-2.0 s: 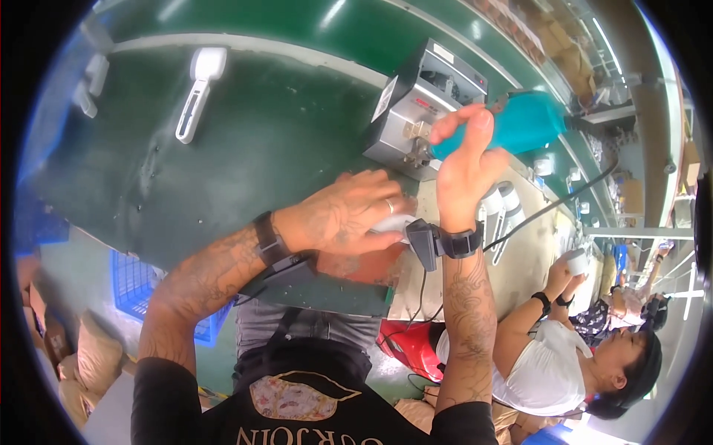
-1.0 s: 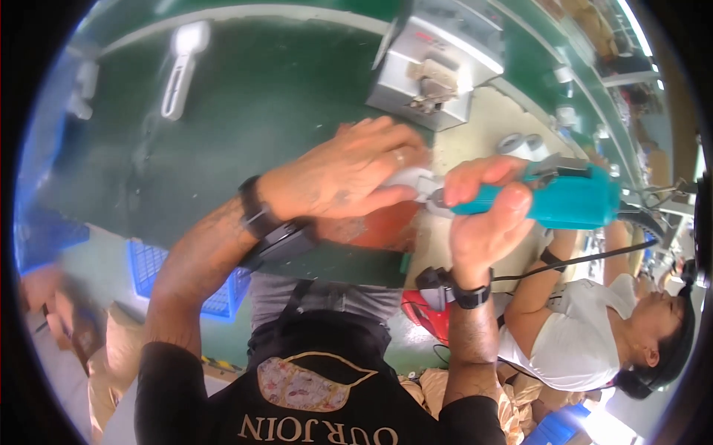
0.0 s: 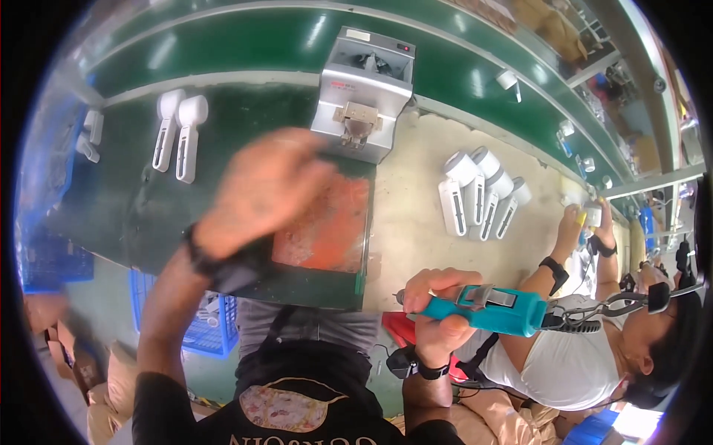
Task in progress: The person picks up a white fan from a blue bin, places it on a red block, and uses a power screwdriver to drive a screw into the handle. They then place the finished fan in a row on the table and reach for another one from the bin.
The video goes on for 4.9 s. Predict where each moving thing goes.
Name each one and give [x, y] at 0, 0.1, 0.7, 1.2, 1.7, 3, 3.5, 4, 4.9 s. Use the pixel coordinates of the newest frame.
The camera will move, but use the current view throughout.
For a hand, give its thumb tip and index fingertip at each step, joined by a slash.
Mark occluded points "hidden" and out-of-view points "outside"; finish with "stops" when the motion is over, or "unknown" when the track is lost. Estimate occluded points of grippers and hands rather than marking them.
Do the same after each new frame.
teal power screwdriver: [485, 309] [479, 310] [472, 260] [469, 243] [422, 71] [428, 166] [430, 86] [429, 118] [436, 201]
white handheld fan: [452, 194] [452, 194] [398, 213] [344, 215] [333, 214] [343, 215] stops
left hand: [317, 176]/[316, 150] [417, 215]/[419, 182] [387, 227]/[405, 201] [347, 230]/[349, 209] [347, 236]/[354, 204] [345, 233]/[349, 203] [345, 231]/[349, 202] stops
right hand: [462, 333]/[437, 277] [459, 335]/[436, 279] [442, 264]/[436, 233] [441, 245]/[427, 214] [389, 59]/[378, 67] [390, 166]/[385, 165] [391, 74]/[384, 79] [398, 106]/[381, 111] [396, 206]/[391, 193]

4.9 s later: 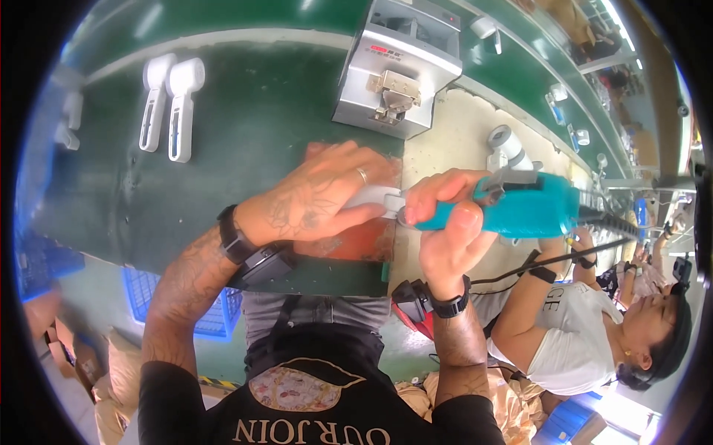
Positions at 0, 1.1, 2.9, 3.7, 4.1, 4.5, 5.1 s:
teal power screwdriver: [504, 208] [498, 322] [483, 59] [503, 166] [494, 163] [514, 90] [532, 163]
white handheld fan: [381, 200] [185, 115] stops
white handheld fan: [504, 150] [504, 150] [373, 200] [382, 200] [383, 199] [383, 198] [391, 198]
left hand: [372, 212]/[386, 182] [481, 176]/[464, 153] [373, 216]/[393, 178] [366, 214]/[386, 181] [368, 212]/[384, 182] [370, 212]/[384, 180] [371, 209]/[389, 175]
right hand: [469, 213]/[446, 188] [481, 354]/[446, 294] [443, 38]/[419, 43] [477, 157]/[447, 134] [463, 154]/[437, 150] [477, 64]/[449, 64] [508, 144]/[465, 118]

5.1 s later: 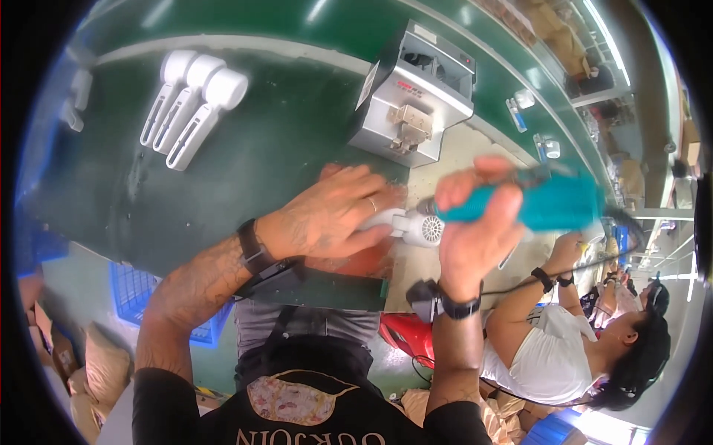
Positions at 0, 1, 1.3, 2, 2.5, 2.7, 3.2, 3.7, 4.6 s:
teal power screwdriver: [526, 201] [506, 235] [499, 231] [517, 337] [501, 329] [489, 325] [494, 313] [539, 253] [514, 192]
white handheld fan: [397, 221] [390, 220] [387, 219] [322, 195] [228, 130] stops
white handheld fan: [501, 215] [501, 215] [501, 215] [501, 215] [501, 215] [501, 215] [461, 227] [394, 227] [393, 223]
left hand: [377, 230]/[396, 200] [372, 225]/[390, 203] [374, 224]/[391, 202] [293, 216]/[303, 191] [462, 215]/[457, 192] [497, 214]/[483, 197] [443, 231]/[441, 213] [383, 231]/[388, 207] [382, 235]/[392, 206]
right hand: [509, 187]/[473, 158] [495, 237]/[461, 200] [471, 230]/[448, 207] [519, 353]/[483, 310] [482, 350]/[458, 302] [467, 349]/[450, 299] [474, 331]/[456, 284] [530, 254]/[490, 199] [498, 178]/[460, 153]

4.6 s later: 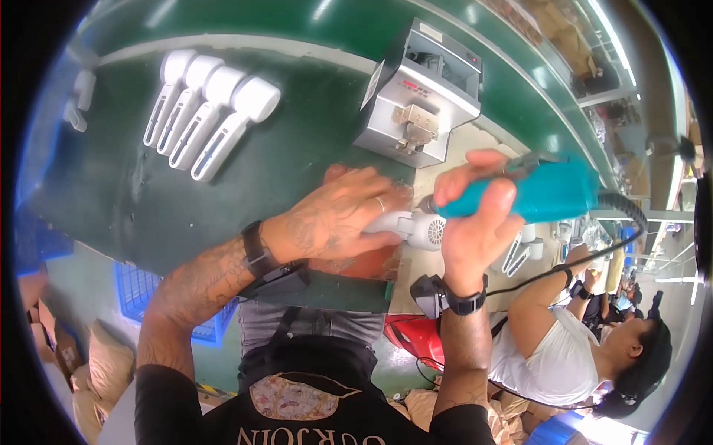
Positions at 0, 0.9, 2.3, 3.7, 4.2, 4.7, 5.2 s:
teal power screwdriver: [521, 194] [502, 192] [502, 236] [505, 348] [507, 320] [554, 282] [497, 104]
white handheld fan: [398, 225] [396, 224] [392, 225] [260, 138] stops
white handheld fan: hidden hidden hidden [533, 222] [517, 216] [415, 226] [378, 224]
left hand: [386, 237]/[397, 207] [385, 234]/[396, 205] [377, 232]/[395, 207] [521, 222]/[513, 201] [492, 211]/[487, 192] [391, 229]/[393, 206] [388, 239]/[399, 209]
right hand: [505, 180]/[466, 153] [482, 185]/[454, 172] [479, 238]/[455, 207] [489, 369]/[471, 316] [492, 333]/[470, 289] [557, 298]/[509, 225] [477, 90]/[451, 85]

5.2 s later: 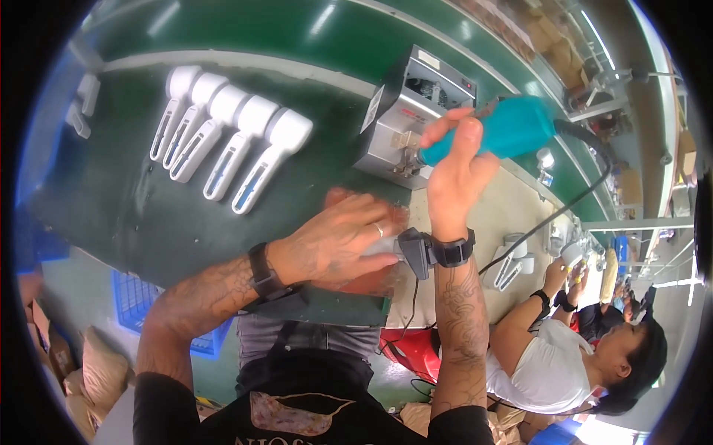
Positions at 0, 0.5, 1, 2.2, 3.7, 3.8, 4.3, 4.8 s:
teal power screwdriver: [492, 132] [510, 227] [500, 228] [514, 220] [490, 336] [488, 338] stops
white handheld fan: [382, 245] [397, 245] [397, 248] [396, 245] [297, 182] [288, 173] [264, 152] [264, 152]
left hand: [388, 257]/[399, 229] [386, 254]/[402, 228] [385, 256]/[400, 233] [382, 251]/[396, 228] [292, 215]/[311, 186] [282, 200]/[302, 169] [416, 214]/[418, 184] [468, 227]/[450, 203]
right hand: [475, 120]/[450, 113] [498, 222]/[467, 191] [483, 227]/[454, 207] [508, 208]/[468, 187] [486, 354]/[459, 307] [481, 357]/[456, 309] [486, 361]/[466, 315] [477, 358]/[459, 311]

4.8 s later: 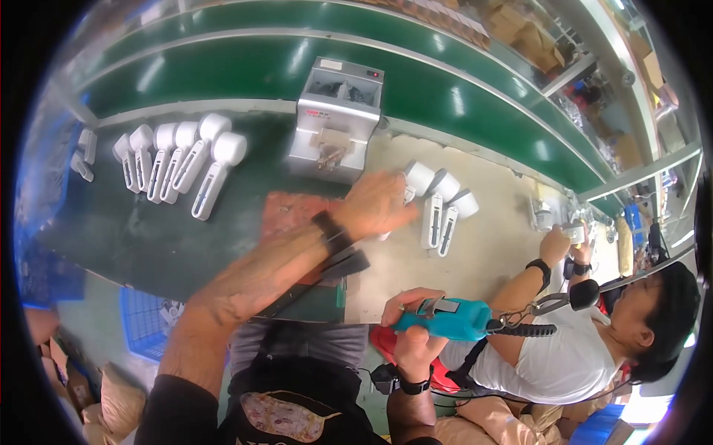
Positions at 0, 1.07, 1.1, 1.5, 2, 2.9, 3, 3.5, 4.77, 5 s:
teal power screwdriver: [443, 319] [374, 99] [376, 100] [402, 158] [395, 167] [378, 104] [373, 108] [407, 195] [428, 316] [416, 307]
white handheld fan: [403, 198] [321, 225] [321, 226] [335, 226] [333, 228] [323, 227] [325, 226] [331, 224] [231, 183] [228, 165]
left hand: [414, 209]/[396, 191] [327, 241]/[334, 209] [327, 241]/[335, 210] [324, 240]/[332, 209] [324, 242]/[331, 212] [324, 240]/[333, 210] [321, 240]/[332, 211] [319, 233]/[332, 209] [228, 211]/[230, 189] [216, 188]/[219, 165]
right hand: [414, 336]/[404, 291] [348, 94]/[342, 99] [348, 96]/[342, 101] [371, 154]/[364, 145] [361, 167]/[358, 167] [348, 97]/[340, 104] [344, 105]/[337, 113] [377, 198]/[370, 180] [399, 334]/[380, 297] [377, 322]/[370, 292]

